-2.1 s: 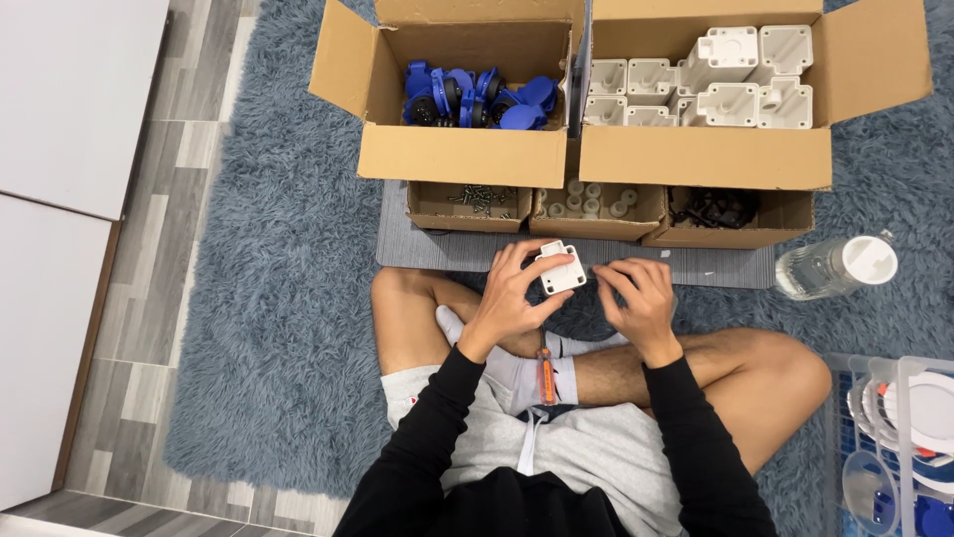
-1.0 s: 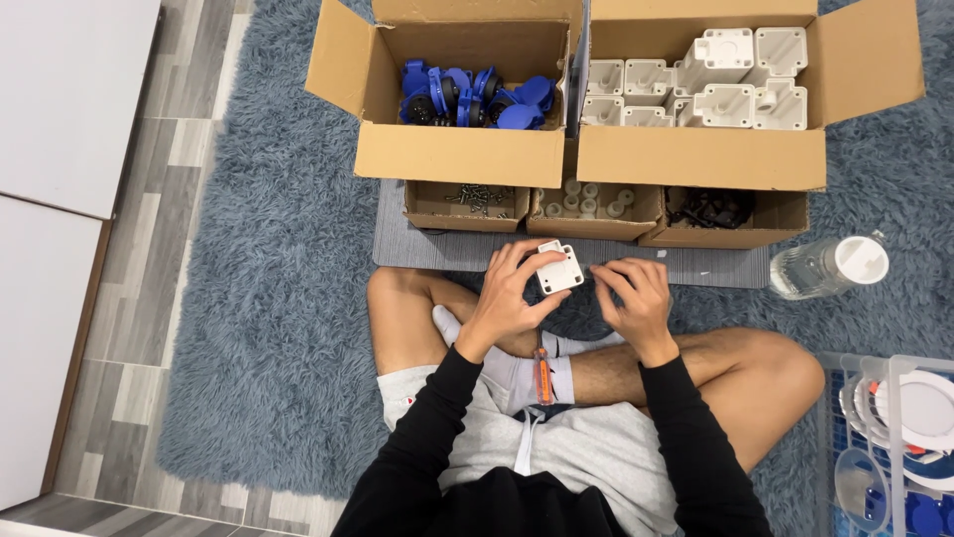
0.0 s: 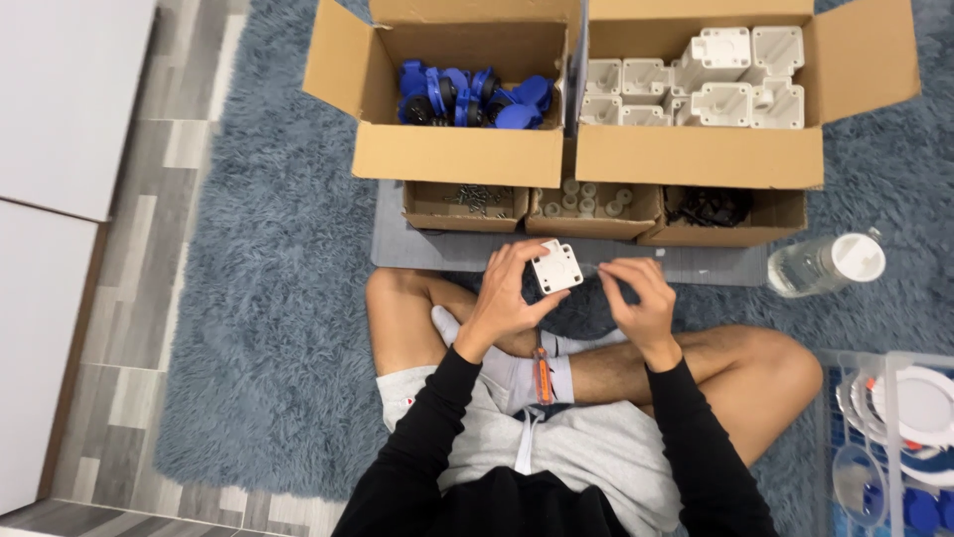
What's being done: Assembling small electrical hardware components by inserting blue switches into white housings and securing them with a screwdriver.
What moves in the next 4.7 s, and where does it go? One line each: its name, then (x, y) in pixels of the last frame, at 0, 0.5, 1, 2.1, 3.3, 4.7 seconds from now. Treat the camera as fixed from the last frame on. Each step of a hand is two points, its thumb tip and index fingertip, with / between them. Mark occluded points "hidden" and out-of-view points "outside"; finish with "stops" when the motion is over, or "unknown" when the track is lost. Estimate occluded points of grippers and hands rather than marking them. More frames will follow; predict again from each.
left hand: (567, 295)/(547, 254) (571, 294)/(547, 240) (567, 295)/(555, 235) stops
right hand: (603, 271)/(600, 268) (588, 259)/(584, 254) (561, 274)/(557, 273) (558, 275)/(553, 275) (561, 274)/(555, 273) (595, 260)/(590, 254)

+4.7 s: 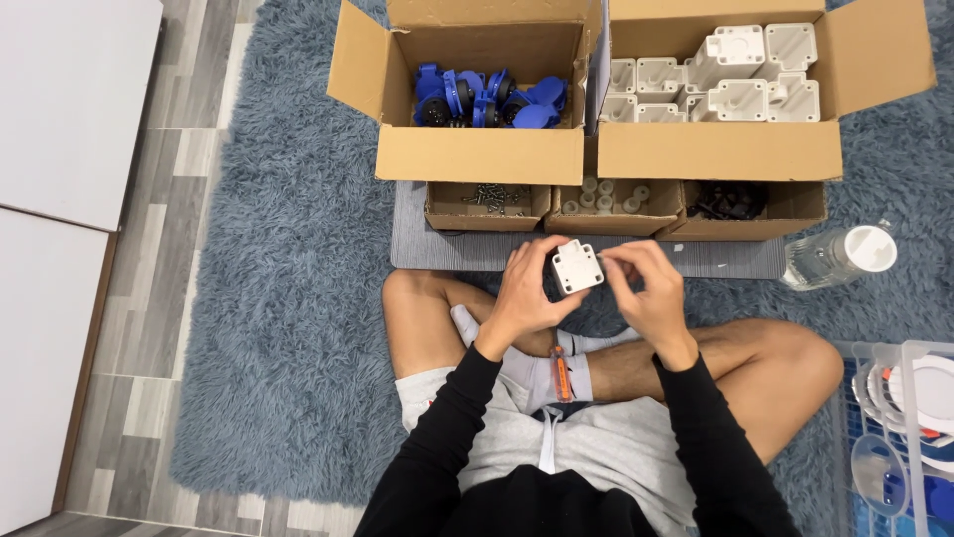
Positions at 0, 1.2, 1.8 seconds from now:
white square plastic housing: (575, 267) (564, 333) (571, 341)
left hand: (584, 297)/(568, 239) (568, 345)/(569, 298) (577, 376)/(570, 310)
right hand: (608, 261)/(603, 255) (576, 360)/(576, 316) (582, 364)/(584, 313)

